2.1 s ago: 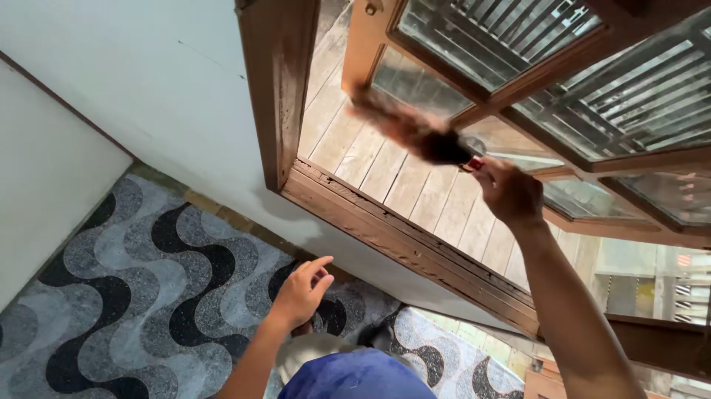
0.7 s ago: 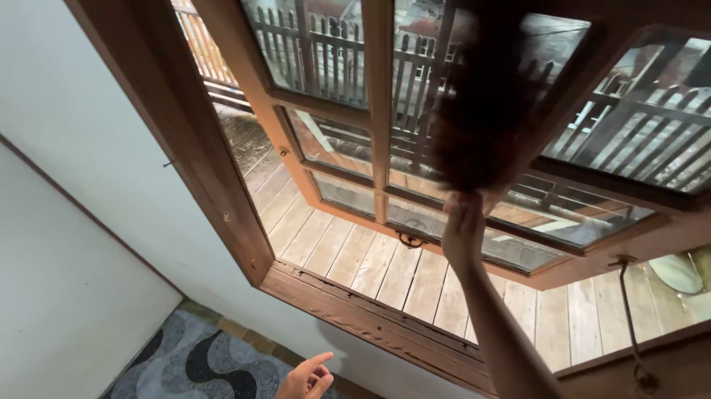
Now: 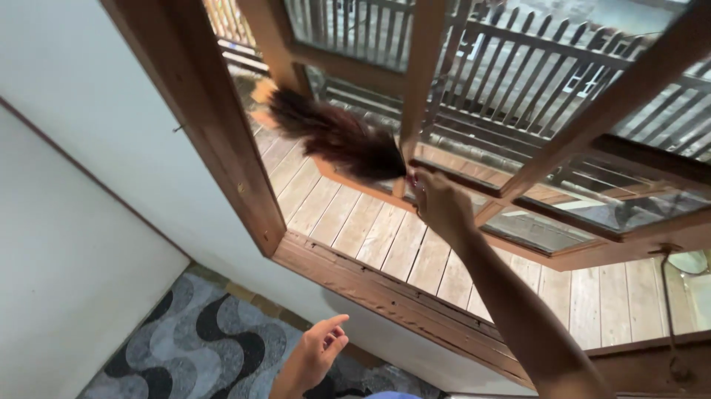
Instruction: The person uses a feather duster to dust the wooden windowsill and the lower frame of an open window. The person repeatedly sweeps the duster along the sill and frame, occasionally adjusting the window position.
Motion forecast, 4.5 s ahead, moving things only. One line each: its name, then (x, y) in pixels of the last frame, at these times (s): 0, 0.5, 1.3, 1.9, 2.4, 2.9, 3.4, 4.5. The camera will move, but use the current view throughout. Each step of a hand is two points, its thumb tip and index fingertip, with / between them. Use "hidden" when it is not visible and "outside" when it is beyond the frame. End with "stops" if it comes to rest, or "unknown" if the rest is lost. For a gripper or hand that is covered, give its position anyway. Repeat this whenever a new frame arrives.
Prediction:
brown feather duster with red handle: (347, 142) (348, 269) (333, 273) (330, 270) (352, 276) (416, 303) (444, 314) (444, 324)
left hand: (344, 339)/(348, 319) (318, 360)/(319, 341) (335, 340)/(338, 323) (335, 344)/(339, 326) (332, 346)/(338, 327) (344, 341)/(350, 323) (356, 332)/(360, 313) (380, 323)/(383, 309)
right hand: (415, 183)/(413, 179) (392, 309)/(395, 300) (381, 309)/(386, 300) (378, 309)/(380, 300) (400, 316)/(405, 306) (452, 363)/(458, 353) (477, 374)/(487, 371) (475, 393)/(482, 389)

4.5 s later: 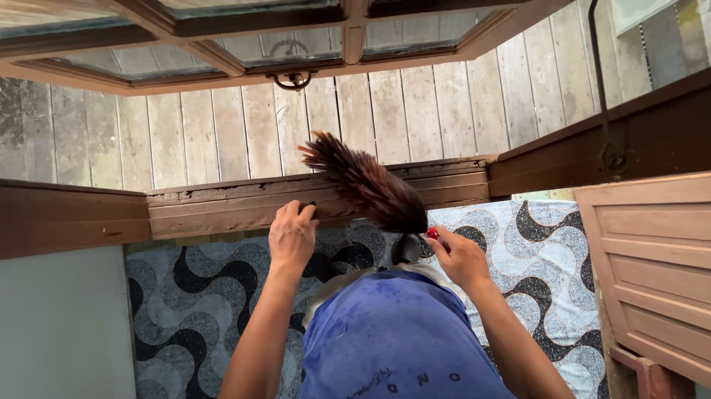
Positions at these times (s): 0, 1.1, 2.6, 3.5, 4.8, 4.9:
brown feather duster with red handle: (375, 191) (360, 187) (342, 196) (286, 207) (268, 200) (262, 209)
left hand: (316, 223)/(311, 209) (321, 220)/(315, 213) (312, 221)/(315, 219) (285, 268)/(277, 255) stops
right hand: (427, 240)/(433, 228) (417, 232)/(423, 219) (407, 236)/(410, 218) (355, 231)/(356, 215) (335, 225)/(340, 209) (332, 230)/(332, 214)

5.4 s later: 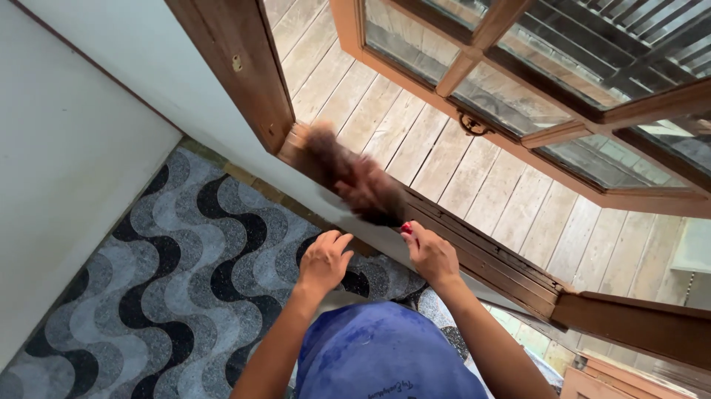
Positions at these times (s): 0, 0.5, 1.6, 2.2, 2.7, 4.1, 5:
brown feather duster with red handle: (360, 181) (368, 188) (483, 252) (484, 277) (480, 278) (369, 187) (344, 187)
left hand: (351, 252)/(350, 237) (349, 253)/(348, 237) (394, 249)/(399, 236) (403, 256)/(409, 240) (409, 257)/(414, 242) (355, 252)/(356, 238) (341, 258)/(339, 243)
right hand: (404, 236)/(410, 225) (408, 244)/(413, 233) (502, 320)/(499, 331) (506, 345)/(501, 350) (497, 348)/(491, 361) (407, 235)/(419, 241) (394, 236)/(406, 236)

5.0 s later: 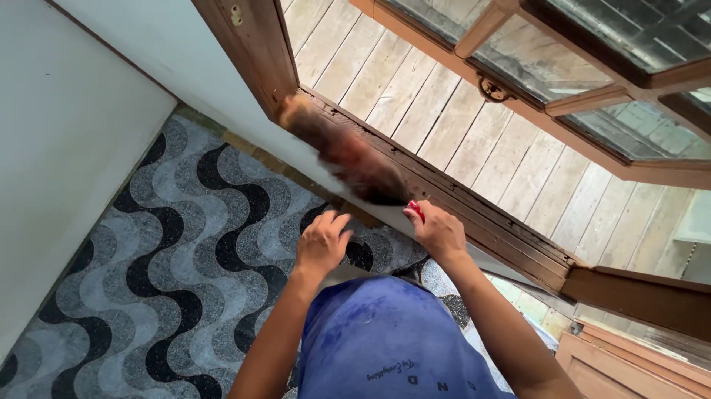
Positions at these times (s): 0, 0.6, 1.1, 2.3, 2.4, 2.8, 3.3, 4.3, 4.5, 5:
brown feather duster with red handle: (353, 158) (422, 198) (534, 255) (479, 238) (476, 240) (470, 223) (557, 104) outside outside (680, 53)
left hand: (350, 233)/(348, 217) (371, 237)/(372, 224) (417, 242)/(423, 227) (398, 293)/(404, 277) (407, 305)/(412, 278) (388, 240)/(386, 227) (513, 34)/(542, 38) outside outside outside
right hand: (406, 211)/(417, 210) (458, 256)/(464, 265) (519, 318)/(511, 331) (414, 280)/(414, 291) (410, 276)/(405, 286) (429, 320)/(429, 311) (463, 378)/(457, 366) (467, 344)/(461, 332) (468, 347)/(463, 334) (461, 336)/(456, 325)

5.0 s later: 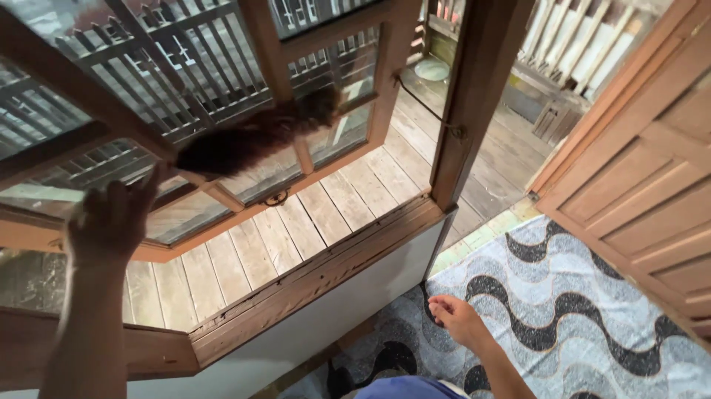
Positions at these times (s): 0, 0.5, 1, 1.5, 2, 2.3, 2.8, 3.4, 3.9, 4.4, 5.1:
brown feather duster with red handle: (250, 140) (267, 197) (289, 257) (157, 83) (82, 145) (57, 172) (276, 292) (283, 303) (299, 316) (341, 269) (341, 274)
left hand: (166, 178)/(156, 158) (238, 297)/(235, 280) (331, 345)/(326, 322) (275, 370)/(271, 351) (268, 374)/(267, 356) (271, 371)/(271, 353) (286, 394)/(282, 376) (287, 359)/(258, 328) stops
right hand: (432, 306)/(428, 305) (374, 312)/(371, 309) (353, 277)/(343, 271) (236, 119)/(257, 122) (215, 144)/(219, 134) (196, 183)/(192, 175) (333, 311)/(331, 296) (339, 328)/(342, 315) (363, 319)/(365, 309) (385, 310)/(391, 308) (386, 313)/(393, 310)

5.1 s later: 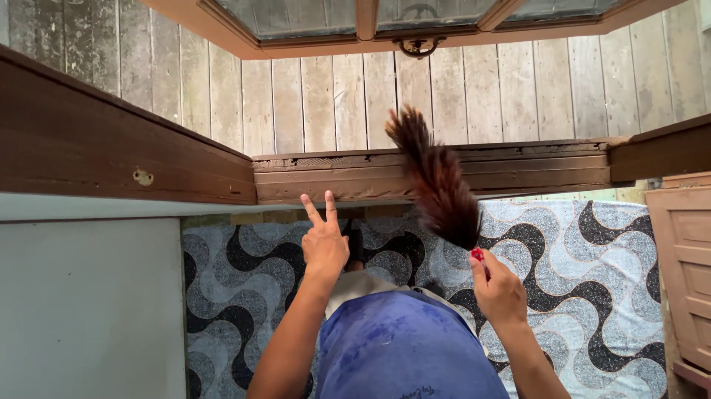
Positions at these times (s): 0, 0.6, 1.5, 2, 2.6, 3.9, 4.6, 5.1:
brown feather duster with red handle: (440, 186) (435, 193) (471, 197) (565, 223) (593, 297) (525, 190) (381, 199) (311, 196)
left hand: (344, 241)/(326, 194) (346, 239)/(327, 195) (346, 237)/(324, 194) (408, 233)/(405, 217) (484, 254)/(482, 246) (413, 330)/(412, 314) (384, 300)/(383, 286) (336, 283)/(333, 275)
right hand: (473, 259)/(476, 255) (478, 263)/(478, 271) (503, 277)/(512, 265) (533, 303)/(548, 295) (542, 369)/(550, 361) (545, 267)/(545, 248) (429, 267)/(431, 243) (373, 253)/(371, 230)

